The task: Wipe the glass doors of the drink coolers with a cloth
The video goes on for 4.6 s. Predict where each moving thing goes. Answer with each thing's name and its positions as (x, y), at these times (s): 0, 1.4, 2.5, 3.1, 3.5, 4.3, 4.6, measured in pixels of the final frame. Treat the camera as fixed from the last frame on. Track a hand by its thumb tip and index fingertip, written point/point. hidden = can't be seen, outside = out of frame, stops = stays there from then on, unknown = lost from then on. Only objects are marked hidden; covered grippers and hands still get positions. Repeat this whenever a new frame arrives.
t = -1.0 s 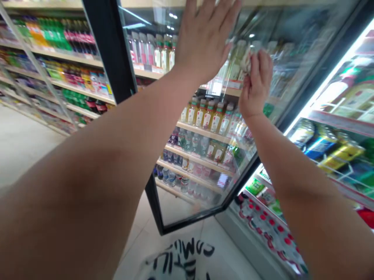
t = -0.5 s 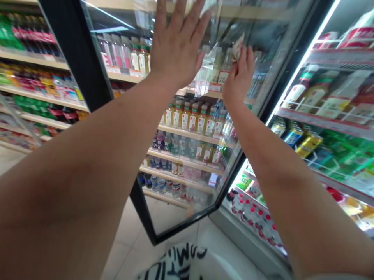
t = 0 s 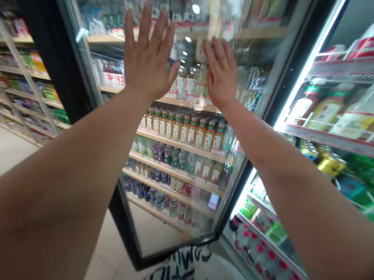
small crumpled whitish cloth: (202, 51) (231, 44) (184, 48) (224, 38) (212, 30) (178, 50) (215, 47)
left hand: (182, 69)/(178, 22) (174, 67)/(175, 35) (174, 67)/(171, 37) (174, 69)/(173, 37) (174, 69)/(170, 34) (142, 53)/(124, 24) (146, 57)/(130, 23)
right hand: (213, 65)/(205, 45) (227, 56)/(234, 36) (193, 61)/(183, 38) (220, 48)/(222, 26) (213, 49)/(210, 20) (185, 68)/(179, 43) (210, 64)/(215, 39)

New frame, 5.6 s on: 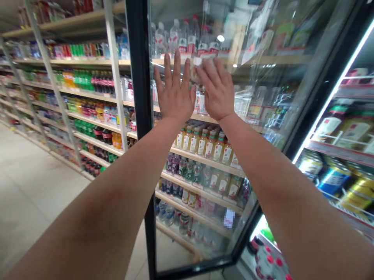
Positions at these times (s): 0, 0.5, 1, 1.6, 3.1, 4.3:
small crumpled whitish cloth: (197, 72) (217, 70) (227, 73) (206, 84) (234, 88) (270, 117)
left hand: (201, 84)/(189, 58) (196, 87)/(193, 51) (200, 92)/(192, 52) (198, 92)/(194, 54) (201, 112)/(212, 89) (215, 117)/(214, 102)
right hand: (210, 83)/(201, 62) (220, 84)/(218, 64) (227, 85)/(229, 67) (212, 98)/(210, 78) (234, 105)/(235, 86) (267, 131)/(270, 116)

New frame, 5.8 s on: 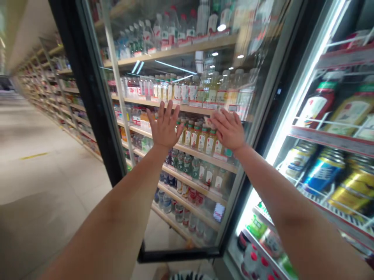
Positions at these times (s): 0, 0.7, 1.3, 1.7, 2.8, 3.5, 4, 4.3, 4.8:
small crumpled whitish cloth: (211, 121) (199, 119) (223, 88) (226, 85) (200, 120) (209, 114) (200, 124) (206, 119) (204, 96)
right hand: (217, 129)/(209, 119) (209, 125)/(198, 116) (223, 100)/(222, 84) (227, 98)/(228, 82) (208, 129)/(199, 117) (211, 127)/(207, 112) (205, 135)/(196, 124) (211, 129)/(204, 117) (208, 112)/(201, 94)

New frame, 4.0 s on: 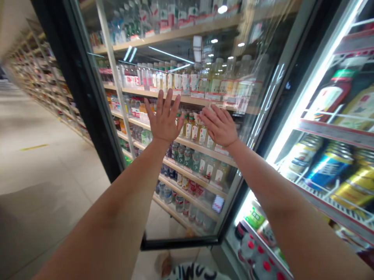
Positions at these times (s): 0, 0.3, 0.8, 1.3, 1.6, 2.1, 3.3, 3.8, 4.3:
small crumpled whitish cloth: (203, 117) (210, 111) (208, 85) (203, 113) (225, 97) (200, 122) (189, 122) (173, 135) (156, 124)
left hand: (186, 115)/(179, 96) (185, 115)/(182, 96) (182, 116)/(181, 95) (183, 116)/(181, 96) (182, 115)/(179, 97) (186, 115)/(180, 96) (182, 126)/(187, 118) (176, 145)/(182, 135) (165, 134)/(167, 119)
right hand: (208, 128)/(198, 116) (214, 122)/(208, 109) (212, 103)/(205, 83) (210, 121)/(199, 111) (225, 108)/(226, 91) (206, 133)/(195, 124) (204, 114)/(203, 96) (197, 119)/(204, 96) (196, 119)/(203, 97)

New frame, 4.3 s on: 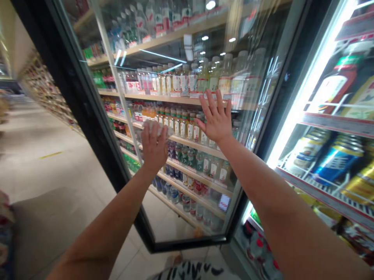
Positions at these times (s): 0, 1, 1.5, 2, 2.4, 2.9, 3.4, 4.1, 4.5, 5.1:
small crumpled whitish cloth: (154, 128) (178, 107) (162, 94) (142, 79) (150, 81) (161, 91) (190, 118) (196, 107) (196, 109) (192, 149)
left hand: (164, 137)/(165, 122) (179, 122)/(184, 108) unknown
right hand: (194, 120)/(199, 97) (203, 118)/(201, 100) (205, 118)/(201, 100) (205, 118)/(202, 100) (205, 118)/(202, 100) (206, 118)/(202, 100) (204, 118)/(202, 100) (203, 122)/(199, 107) (207, 125)/(202, 111) (195, 154)/(192, 144)

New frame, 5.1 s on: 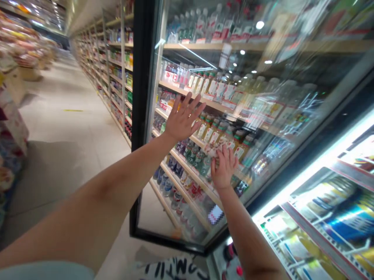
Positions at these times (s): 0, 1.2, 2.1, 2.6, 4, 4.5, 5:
small crumpled whitish cloth: (215, 153) (244, 76) (288, 58) (297, 62) (260, 69) (270, 45) (240, 66)
left hand: (201, 121)/(207, 102) (198, 117)/(206, 103) (207, 70)/(220, 37) (208, 69)/(220, 33) (207, 73)/(215, 37) (207, 73)/(215, 41) (204, 73)/(214, 41)
right hand: (216, 158)/(217, 148) (236, 88)/(248, 73) (294, 50)/(312, 40) (296, 64)/(310, 52) (248, 89)/(258, 72) (260, 60)/(271, 42) (238, 81)/(237, 64)

